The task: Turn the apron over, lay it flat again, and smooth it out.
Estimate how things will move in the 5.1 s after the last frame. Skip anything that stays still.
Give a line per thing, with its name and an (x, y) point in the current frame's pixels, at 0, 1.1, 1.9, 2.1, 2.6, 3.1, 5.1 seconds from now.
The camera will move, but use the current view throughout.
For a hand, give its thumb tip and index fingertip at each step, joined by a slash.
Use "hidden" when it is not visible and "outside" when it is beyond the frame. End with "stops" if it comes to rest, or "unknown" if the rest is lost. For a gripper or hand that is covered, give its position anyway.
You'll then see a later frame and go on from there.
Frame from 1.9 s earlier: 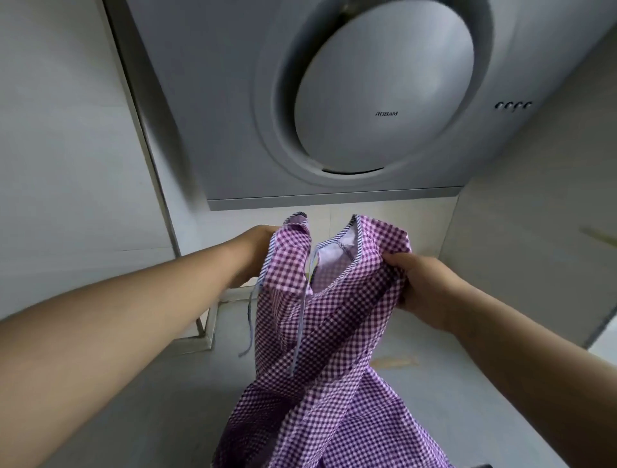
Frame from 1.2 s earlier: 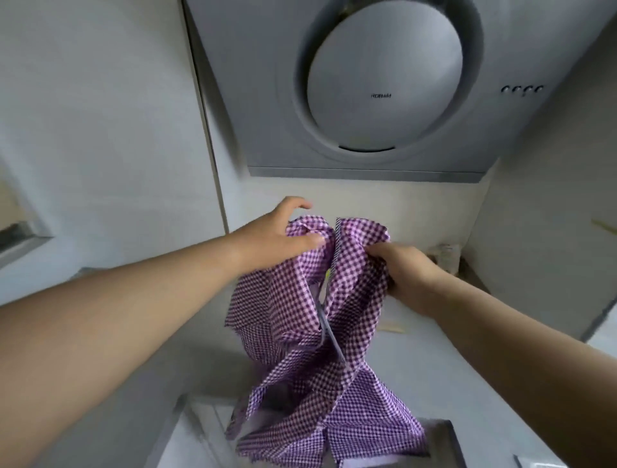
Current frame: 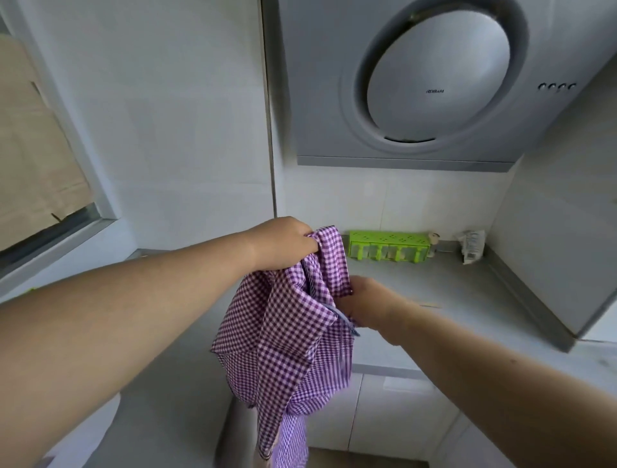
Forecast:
purple checkered apron: (289, 343) (340, 315) (393, 302) (387, 305) (380, 312) (377, 310) (363, 306)
left hand: (314, 241)/(301, 257) (348, 240)/(341, 254) (393, 250)/(384, 257) (389, 255)/(382, 261) (352, 260)/(351, 263) (342, 259)/(342, 261) (292, 282)/(288, 292)
right hand: (332, 303)/(326, 302) (447, 283)/(452, 297) (448, 272)/(449, 262) (409, 290)/(402, 278) (410, 304)/(422, 291) (383, 294)/(390, 280) (359, 304)/(364, 279)

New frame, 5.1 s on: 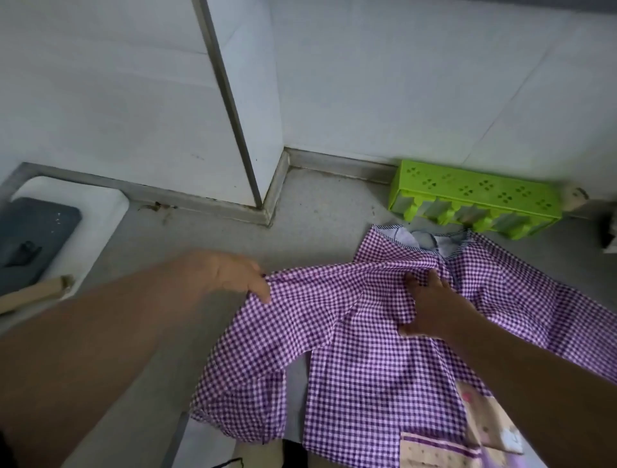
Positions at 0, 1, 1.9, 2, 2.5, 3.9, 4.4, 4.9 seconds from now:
purple checkered apron: (400, 352) (389, 343) (396, 358) (398, 360) (393, 369) (358, 346) (387, 363) (399, 359)
left hand: (269, 297)/(265, 293) (277, 304)/(260, 294) (370, 225)/(364, 227) (378, 227)/(375, 225) (299, 264)/(293, 251) (150, 302)/(149, 292) (267, 340)/(285, 303) (344, 353)/(347, 294)
right hand: (391, 330)/(409, 268) (389, 322)/(411, 264) (399, 344)/(410, 281) (399, 339)/(411, 281) (358, 313)/(361, 277) (330, 305)/(362, 261) (353, 317)/(356, 271) (446, 340)/(441, 307)

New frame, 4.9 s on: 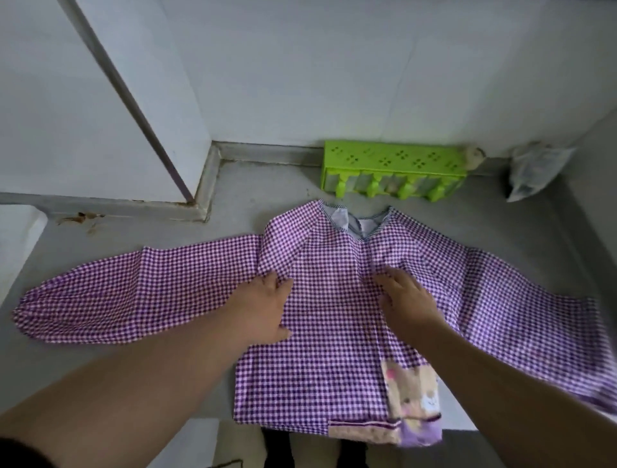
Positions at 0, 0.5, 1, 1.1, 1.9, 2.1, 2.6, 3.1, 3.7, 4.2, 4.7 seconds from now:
purple checkered apron: (342, 323) (353, 317) (366, 318) (366, 319) (383, 326) (383, 326) (381, 330) (384, 331) (351, 314) (346, 314) (331, 306)
left hand: (290, 328)/(288, 273) (301, 334)/(290, 264) (341, 333)/(324, 263) (344, 331)/(332, 261) (367, 362)/(382, 285) (363, 364)/(381, 285) (357, 361)/(379, 285) (358, 359)/(384, 284) (263, 333)/(235, 331) (249, 337)/(255, 345) (230, 333)/(216, 322)
right hand: (381, 298)/(375, 270) (431, 321)/(457, 276) (464, 319)/(486, 321) (464, 336)/(479, 349) (439, 393)/(431, 379) (450, 385)/(438, 377) (474, 450)/(463, 429) (485, 355)/(481, 341) (366, 343)/(382, 285) (357, 335)/(374, 276) (354, 333)/(363, 278)

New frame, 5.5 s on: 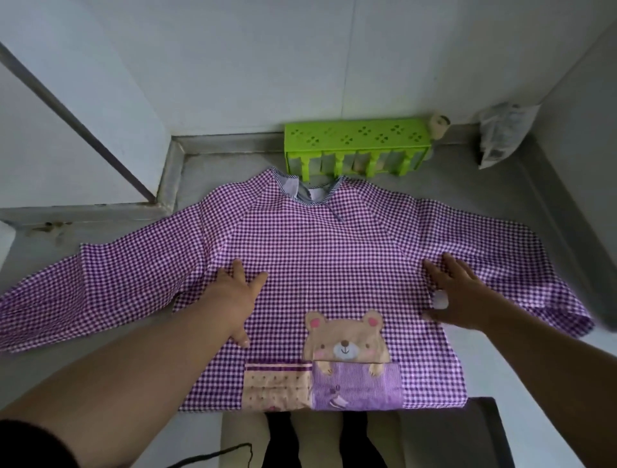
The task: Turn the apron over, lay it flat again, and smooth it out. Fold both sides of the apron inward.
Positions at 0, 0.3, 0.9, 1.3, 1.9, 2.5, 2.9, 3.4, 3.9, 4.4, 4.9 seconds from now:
purple checkered apron: (318, 290) (318, 291) (295, 292) (281, 295) (274, 295) (263, 292) (247, 292) (306, 295) stops
left hand: (247, 343)/(262, 267) (249, 344)/(268, 265) (267, 316)/(268, 272) (202, 307)/(204, 276) (101, 304)/(69, 310) (83, 283)/(80, 286) (163, 213)/(142, 225) (231, 311)/(247, 272) (248, 309)/(241, 254) (250, 308)/(255, 253) (276, 306)/(304, 260)
right hand: (413, 315)/(428, 257) (425, 326)/(435, 261) (307, 304)/(311, 247) (287, 305)/(297, 245) (278, 317)/(278, 245) (275, 317)/(275, 244) (271, 314)/(273, 244) (330, 265)/(332, 259) (304, 261)/(299, 255) (384, 254)/(381, 249) (452, 279)/(450, 287)

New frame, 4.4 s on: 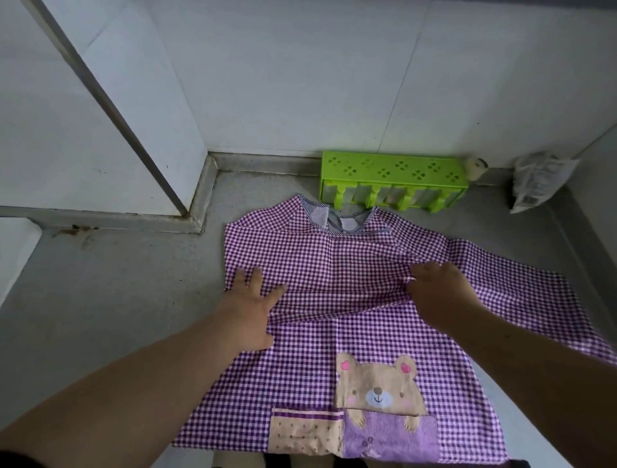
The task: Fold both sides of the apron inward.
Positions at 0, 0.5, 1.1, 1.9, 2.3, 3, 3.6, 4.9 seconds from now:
purple checkered apron: (337, 323) (336, 327) (364, 329) (345, 330) (339, 326) (332, 325) (332, 322) (333, 327)
left hand: (274, 335)/(284, 279) (303, 336)/(333, 291) (354, 343)/(374, 304) (320, 276)/(313, 271) (283, 248)/(255, 249) (234, 289)/(221, 269) (271, 313)/(275, 277) (223, 418)/(190, 370)
right hand: (417, 293)/(413, 287) (488, 327)/(484, 335) (578, 328)/(564, 334) (396, 326)/(378, 313) (399, 340)/(372, 324) (383, 309)/(383, 289) (376, 320)/(379, 278) (331, 387)/(342, 338)

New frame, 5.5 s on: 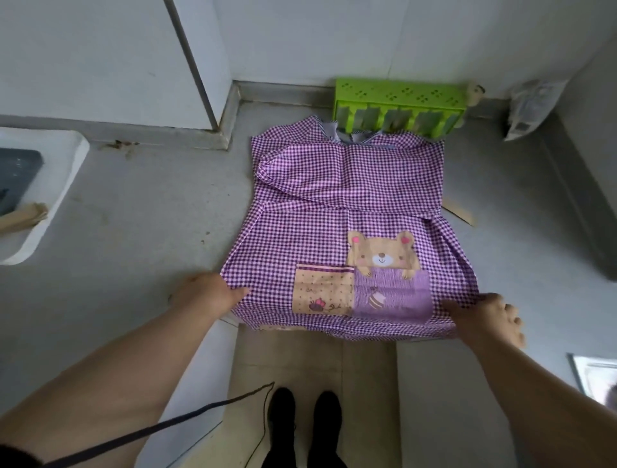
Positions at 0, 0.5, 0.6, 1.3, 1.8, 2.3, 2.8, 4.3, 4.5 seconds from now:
purple checkered apron: (347, 232) (347, 237) (349, 239) (348, 262) (350, 262) (353, 252) (353, 253) (348, 228) (347, 240)
left hand: (248, 285)/(215, 287) (257, 297)/(249, 293) (258, 258)/(258, 263) (260, 260)/(262, 257) (257, 236)/(253, 244) (265, 262)/(313, 250) (284, 241)/(271, 243) (265, 225)/(276, 222) (283, 231)/(286, 230)
right hand: (446, 300)/(484, 302) (448, 324)/(456, 334) (448, 283)/(455, 298) (464, 309)/(462, 317) (479, 273)/(476, 292) (474, 270)/(447, 233) (487, 250)/(481, 269) (481, 293)/(459, 273) (443, 295)/(450, 306)

